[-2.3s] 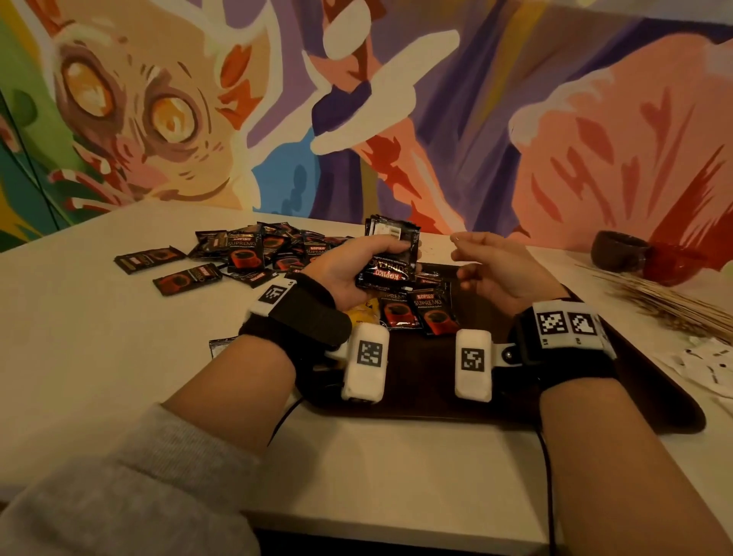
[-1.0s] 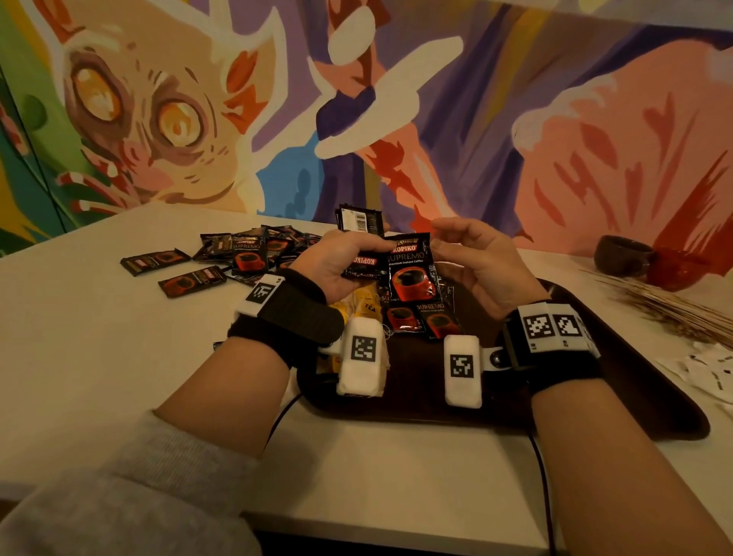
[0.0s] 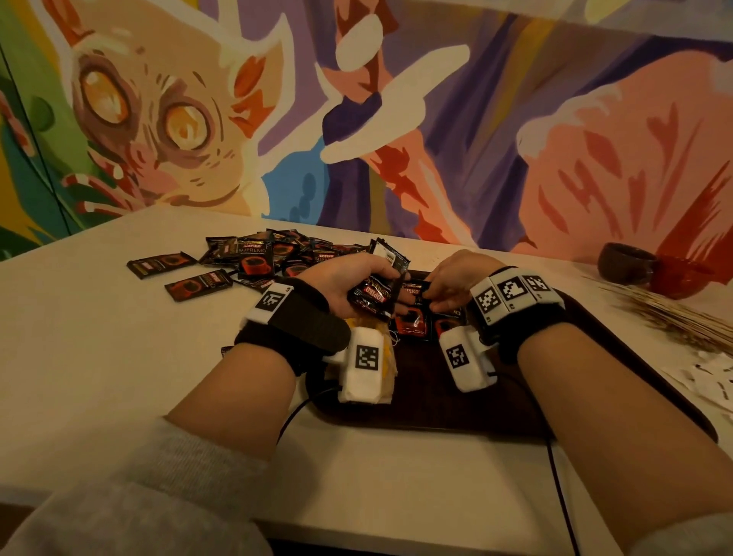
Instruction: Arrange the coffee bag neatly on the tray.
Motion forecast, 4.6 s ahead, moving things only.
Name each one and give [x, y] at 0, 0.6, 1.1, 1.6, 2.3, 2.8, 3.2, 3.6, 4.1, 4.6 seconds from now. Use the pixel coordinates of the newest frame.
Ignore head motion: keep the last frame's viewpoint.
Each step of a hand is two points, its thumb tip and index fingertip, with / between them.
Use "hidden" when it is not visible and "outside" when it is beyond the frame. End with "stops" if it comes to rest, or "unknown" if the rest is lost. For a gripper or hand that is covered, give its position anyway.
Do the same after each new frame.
bunch of black coffee sachets: [379, 279] [382, 284] [381, 281] [393, 252] [376, 250] [388, 256] [395, 280] [411, 293] [412, 296] [393, 241]
black and red coffee sachet: [412, 310] [420, 323] stops
black and red coffee sachet: hidden hidden hidden hidden [432, 271] [443, 283] [473, 317] [459, 314] [458, 325] [458, 325]
left hand: [393, 275]/[406, 280] [398, 282]/[409, 287] [397, 278]/[409, 282] [419, 257]/[429, 245] [405, 247]/[411, 243] [420, 246]/[426, 247] [406, 257]/[425, 277] [428, 272]/[443, 293] [431, 277]/[444, 300] [419, 233]/[434, 240]
right hand: [417, 281]/[417, 278] [462, 327]/[465, 319] [453, 291]/[464, 289] [427, 261]/[426, 255] [451, 265]/[442, 251] [448, 277]/[444, 253] [478, 304]/[474, 294] [464, 307]/[456, 298] [475, 302]/[467, 282] [457, 268]/[448, 253]

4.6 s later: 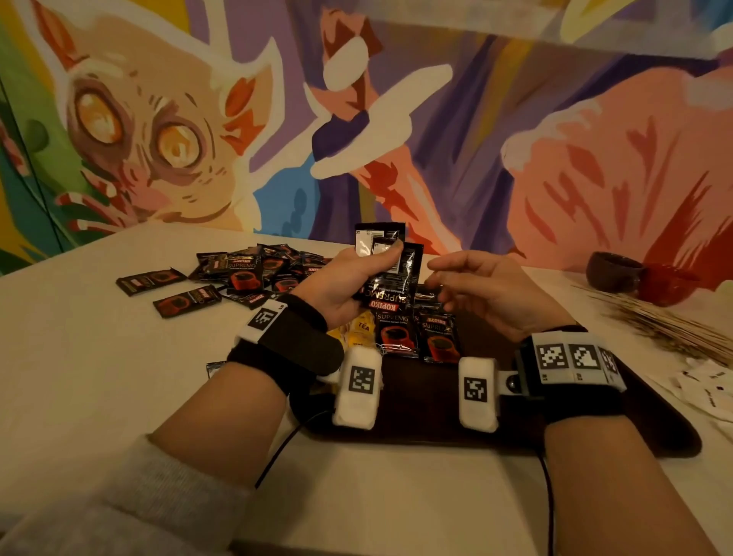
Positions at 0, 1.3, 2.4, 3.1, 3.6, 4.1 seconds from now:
bunch of black coffee sachets: [377, 254] [366, 267] [367, 296] [345, 259] [369, 272] [367, 264]
black and red coffee sachet: [439, 337] [439, 337] [439, 337] [449, 327] [448, 339] [448, 339]
black and red coffee sachet: [396, 279] [410, 291] [398, 327] [400, 351] stops
left hand: [402, 247]/[417, 254] [394, 281]/[396, 264] [391, 281]/[399, 302] [364, 252]/[371, 266] [387, 257]/[395, 275] [386, 248]/[394, 265]
right hand: [439, 280]/[430, 266] [428, 283]/[425, 266] [418, 311]/[411, 291] [454, 321]/[460, 323] [439, 275]/[446, 284] [445, 277]/[439, 301]

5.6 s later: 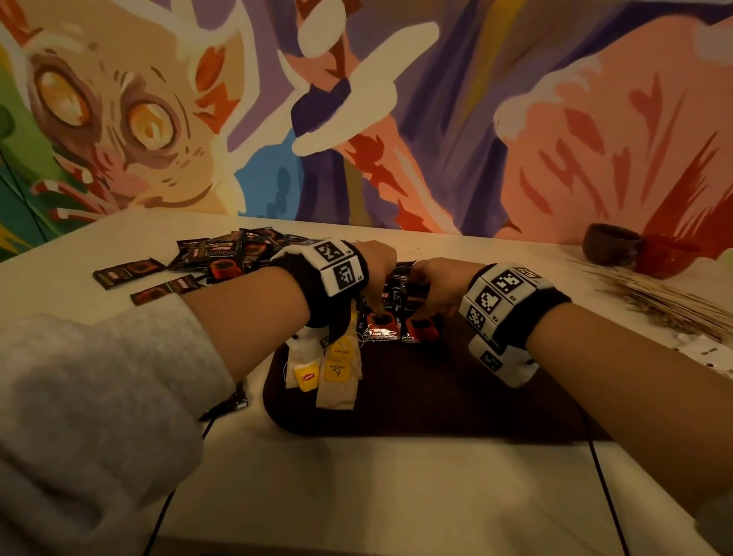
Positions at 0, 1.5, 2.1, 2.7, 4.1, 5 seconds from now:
black and red coffee sachet: [381, 320] [371, 347] stops
black and red coffee sachet: hidden [439, 224] [406, 276] [425, 318] [427, 351] [431, 336]
left hand: [386, 308]/[386, 276] [387, 196]/[427, 239] [396, 253]/[378, 203] [398, 242]/[401, 248] [410, 312]/[413, 327] [412, 333]/[414, 339]
right hand: [413, 315]/[404, 286] [450, 232]/[457, 228] [433, 250]/[426, 231] [441, 315]/[434, 310] [449, 285]/[447, 285] [421, 333]/[437, 322]

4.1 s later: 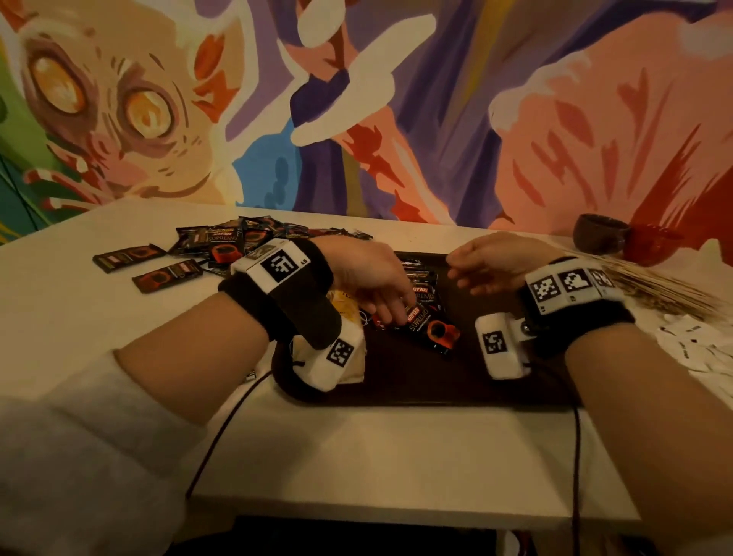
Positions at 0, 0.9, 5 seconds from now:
left hand: [412, 289]/[415, 304] [414, 309]/[415, 316] unknown
right hand: [448, 266]/[446, 266] [421, 312]/[437, 302] unknown

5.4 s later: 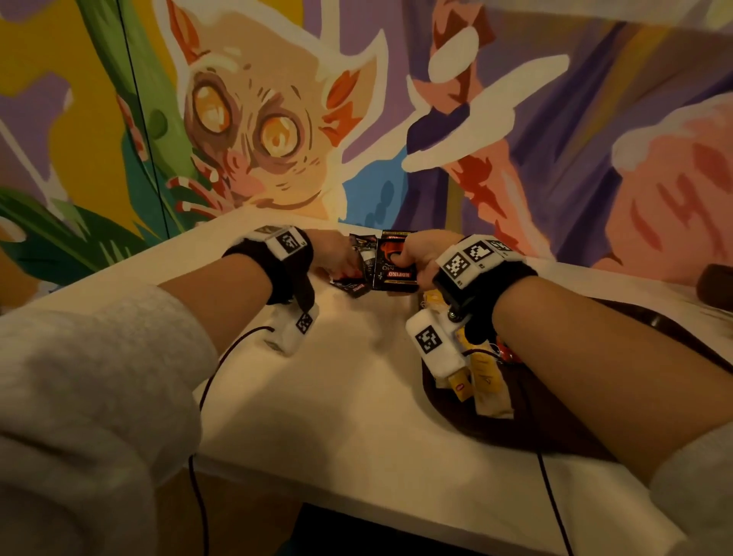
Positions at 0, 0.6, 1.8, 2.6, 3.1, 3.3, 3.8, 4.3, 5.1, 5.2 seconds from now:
bunch of black coffee sachets: hidden [405, 264] [509, 247] [547, 257] [526, 272] [504, 264] [505, 254] [480, 265] [497, 310] [495, 307]
black and red coffee sachet: hidden hidden hidden hidden [609, 302] [620, 280] [612, 318] [563, 347] [572, 357] [575, 357]
left hand: [353, 273]/[357, 272] [350, 319]/[367, 294] [524, 219]/[549, 239] [557, 247]/[574, 246] [546, 271]/[551, 268] [536, 277]/[541, 269] [526, 285]/[531, 268] [503, 251]/[512, 265] [512, 317]/[522, 327] [511, 314]/[520, 324]

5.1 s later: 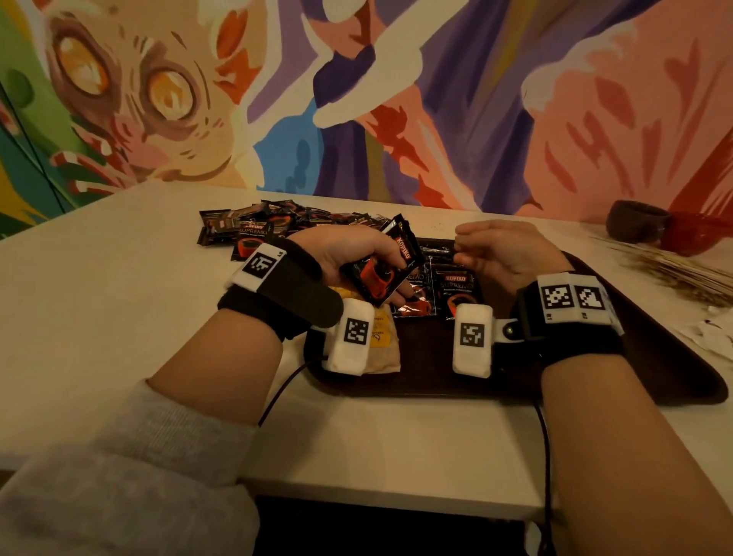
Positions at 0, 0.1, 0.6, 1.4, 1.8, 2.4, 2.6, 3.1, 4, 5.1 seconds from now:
bunch of black coffee sachets: [385, 260] [383, 257] [398, 223] [397, 235] [398, 239] [419, 270] [419, 270] [420, 266] [399, 210] [388, 229]
black and red coffee sachet: [412, 295] [416, 294] [432, 305] [432, 305] [432, 305] [432, 305] [432, 305] [432, 305] [432, 305] hidden
black and red coffee sachet: hidden hidden [409, 227] [473, 252] [480, 303] [457, 291] [459, 292] [457, 296] [457, 301] hidden
black and red coffee sachet: hidden hidden hidden hidden hidden hidden hidden hidden [435, 213] [425, 287]
left hand: [400, 266]/[411, 275] [399, 264]/[409, 272] [419, 223]/[437, 215] [423, 211]/[430, 233] [421, 217]/[428, 239] [446, 252]/[454, 276] [445, 250]/[451, 275] [444, 244]/[451, 271] [434, 198]/[444, 200] [394, 239]/[426, 238]
right hand: [455, 241]/[454, 232] [465, 228]/[465, 221] [469, 197]/[460, 188] [490, 242]/[497, 231] [498, 288]/[495, 278] [476, 269]/[470, 273] [480, 265]/[472, 263] [489, 218]/[480, 213] [444, 214]/[455, 166] [440, 276]/[441, 269]

